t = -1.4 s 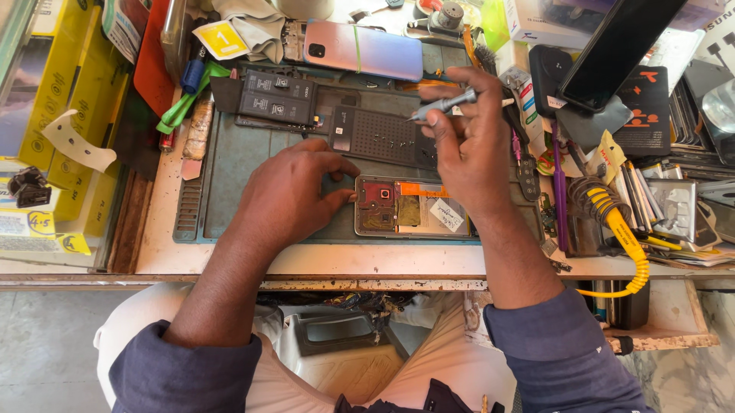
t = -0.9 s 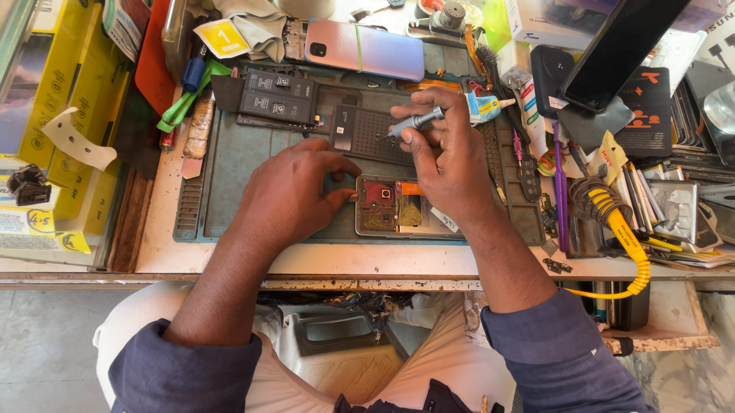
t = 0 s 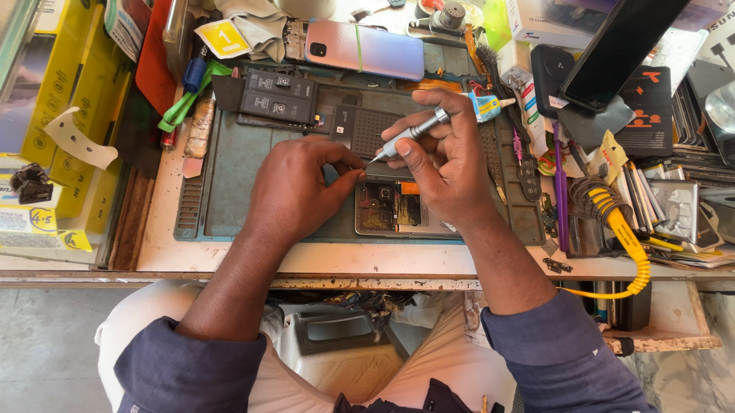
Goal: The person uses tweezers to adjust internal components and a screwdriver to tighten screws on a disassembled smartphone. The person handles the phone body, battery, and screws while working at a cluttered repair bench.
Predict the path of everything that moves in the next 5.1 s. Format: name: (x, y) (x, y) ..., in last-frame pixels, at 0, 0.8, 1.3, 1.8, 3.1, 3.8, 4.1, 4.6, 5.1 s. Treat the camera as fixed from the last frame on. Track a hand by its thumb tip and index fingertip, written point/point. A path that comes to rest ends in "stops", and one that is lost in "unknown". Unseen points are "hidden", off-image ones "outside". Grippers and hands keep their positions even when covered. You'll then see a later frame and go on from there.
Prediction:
grey precision screwdriver: (409, 134) (409, 145) (385, 173) (385, 179) (389, 175) (445, 106) (417, 123) (412, 135) (412, 141)
left hand: (357, 178)/(359, 169) (351, 190)/(355, 156) (348, 194)/(352, 165) (348, 193)/(347, 168) (348, 196)/(352, 171) (351, 195)/(356, 170) (348, 197)/(355, 170) (354, 175)/(353, 153) (356, 167)/(355, 155)
right hand: (400, 144)/(419, 96) (395, 157)/(415, 108) (373, 188)/(373, 137) (363, 200)/(364, 149) (365, 198)/(368, 149) (438, 116)/(459, 70) (412, 132)/(420, 108) (406, 147)/(427, 106) (403, 154)/(422, 111)

